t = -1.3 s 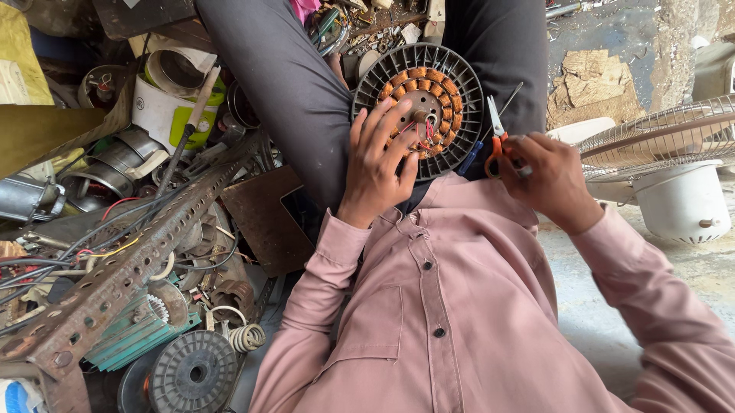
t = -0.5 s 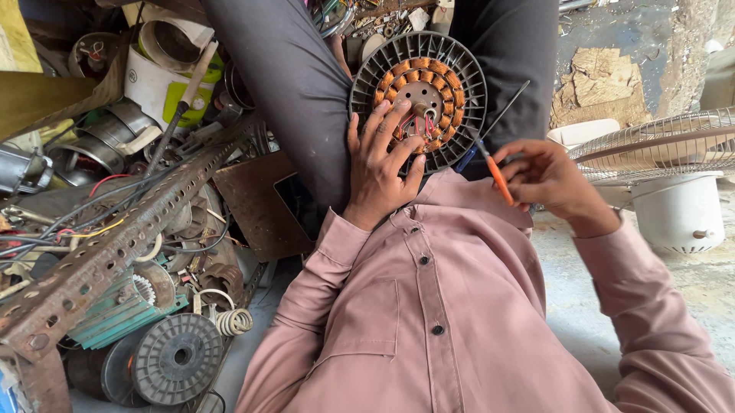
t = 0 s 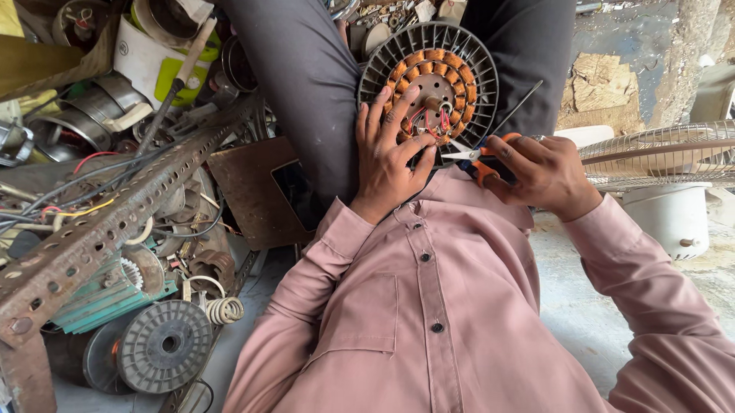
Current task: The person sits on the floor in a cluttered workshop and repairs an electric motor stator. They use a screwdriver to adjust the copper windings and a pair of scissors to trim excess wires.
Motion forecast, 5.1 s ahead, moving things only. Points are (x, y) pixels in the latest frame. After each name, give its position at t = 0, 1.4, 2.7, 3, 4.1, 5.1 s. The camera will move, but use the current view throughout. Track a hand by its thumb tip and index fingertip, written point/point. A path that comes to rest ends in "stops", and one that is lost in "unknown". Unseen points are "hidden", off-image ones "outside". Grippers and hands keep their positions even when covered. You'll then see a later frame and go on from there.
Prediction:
orange-handled scissors: (479, 157) (472, 154) (468, 150) stops
left hand: (433, 149)/(430, 141) (433, 144)/(416, 137) stops
right hand: (488, 171)/(491, 141) (479, 168)/(483, 152) (482, 168)/(476, 148) stops

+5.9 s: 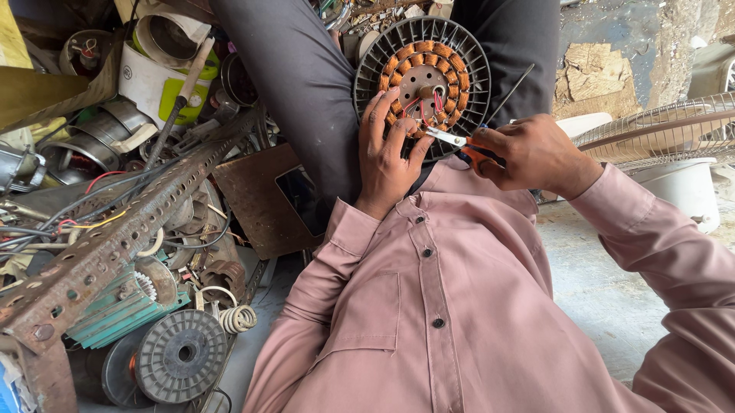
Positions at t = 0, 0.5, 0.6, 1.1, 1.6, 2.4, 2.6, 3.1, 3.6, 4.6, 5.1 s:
orange-handled scissors: (466, 145) (463, 142) (463, 141) (463, 142) (466, 141) (510, 108) (514, 101) (496, 102) (503, 104) stops
left hand: (430, 137)/(413, 129) (430, 138)/(412, 128) (430, 137)/(412, 129) (430, 136)/(411, 128) (429, 136)/(411, 125) (350, 119)/(348, 128) (148, 136)/(63, 120) (416, 130)/(427, 118) (416, 127)/(423, 114) (411, 129)/(416, 119) (413, 128)/(421, 116)
right hand: (479, 163)/(477, 145) (478, 159)/(472, 138) (478, 155)/(471, 137) (479, 159)/(474, 138) (481, 160)/(476, 140) (506, 133)/(522, 121) (503, 127)/(521, 117) (490, 134)/(500, 126) (432, 145)/(434, 129) (429, 144)/(433, 133) (438, 143)/(443, 137)

